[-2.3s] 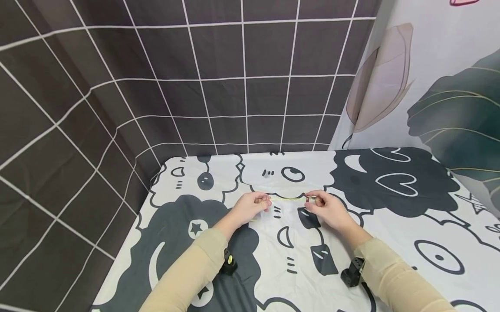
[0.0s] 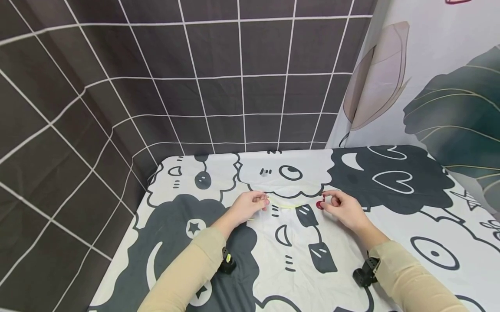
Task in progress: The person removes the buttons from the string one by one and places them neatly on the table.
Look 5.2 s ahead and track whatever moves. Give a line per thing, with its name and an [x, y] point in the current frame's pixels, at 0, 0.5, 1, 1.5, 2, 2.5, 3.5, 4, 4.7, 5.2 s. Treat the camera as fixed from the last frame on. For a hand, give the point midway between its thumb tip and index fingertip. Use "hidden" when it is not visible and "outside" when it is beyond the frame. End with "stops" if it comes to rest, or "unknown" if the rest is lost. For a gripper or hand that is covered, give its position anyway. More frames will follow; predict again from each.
dark red button: [323, 198] [326, 199] [329, 199] [331, 199] [333, 199] [333, 201] stops
right hand: [327, 201] [329, 201] [333, 201] [335, 200] [337, 201] [337, 203] stops

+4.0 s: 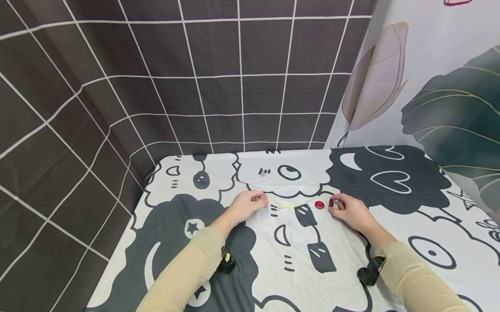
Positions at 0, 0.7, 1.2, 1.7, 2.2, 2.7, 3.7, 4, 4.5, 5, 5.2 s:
right hand: [335, 205] [335, 205] [334, 206] [333, 206] [335, 205] [331, 201] [313, 198] [306, 197] [302, 198] [298, 197] [296, 198]

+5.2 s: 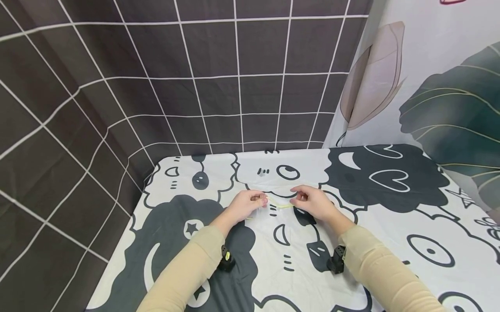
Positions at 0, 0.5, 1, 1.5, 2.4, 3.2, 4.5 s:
yellow string: [282, 207] [279, 207] [277, 206] [273, 203] [271, 202] [275, 211] [276, 210]
right hand: [294, 197] [288, 198] [284, 199] [280, 199] [274, 201] stops

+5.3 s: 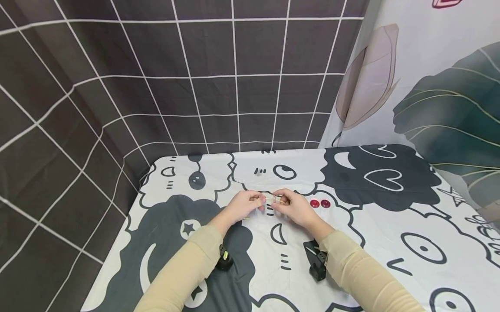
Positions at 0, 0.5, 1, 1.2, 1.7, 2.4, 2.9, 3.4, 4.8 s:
yellow string: [270, 200] [272, 199] [273, 197] [274, 196] [276, 196] [278, 196] [279, 196] [281, 197] [279, 205]
pale pink button: [274, 199] [279, 199] [283, 198] [285, 198] [288, 198] [293, 197] [298, 198] [302, 198] [311, 198]
right hand: [276, 201] [280, 200] [284, 200] [287, 199] [290, 199] [295, 199] [300, 199] [303, 200] [314, 200]

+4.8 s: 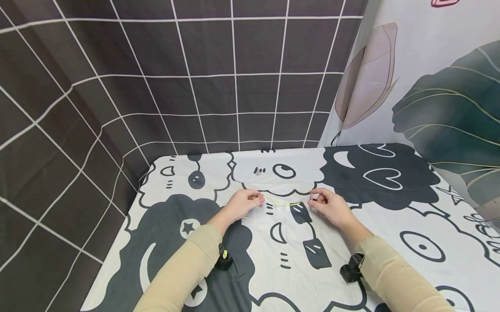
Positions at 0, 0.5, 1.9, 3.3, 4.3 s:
pale pink button: [311, 197] [316, 197] [325, 195] [334, 198] [335, 201]
right hand: [313, 199] [318, 198] [329, 197] [337, 200] [339, 205]

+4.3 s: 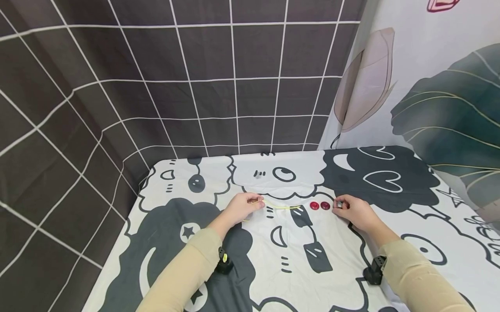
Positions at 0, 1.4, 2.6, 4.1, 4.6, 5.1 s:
yellow string: [279, 208] [279, 208] [278, 208] [278, 207] [274, 207] [269, 204]
right hand: [339, 208] [338, 207] [323, 202] [291, 200] [283, 202] [275, 203]

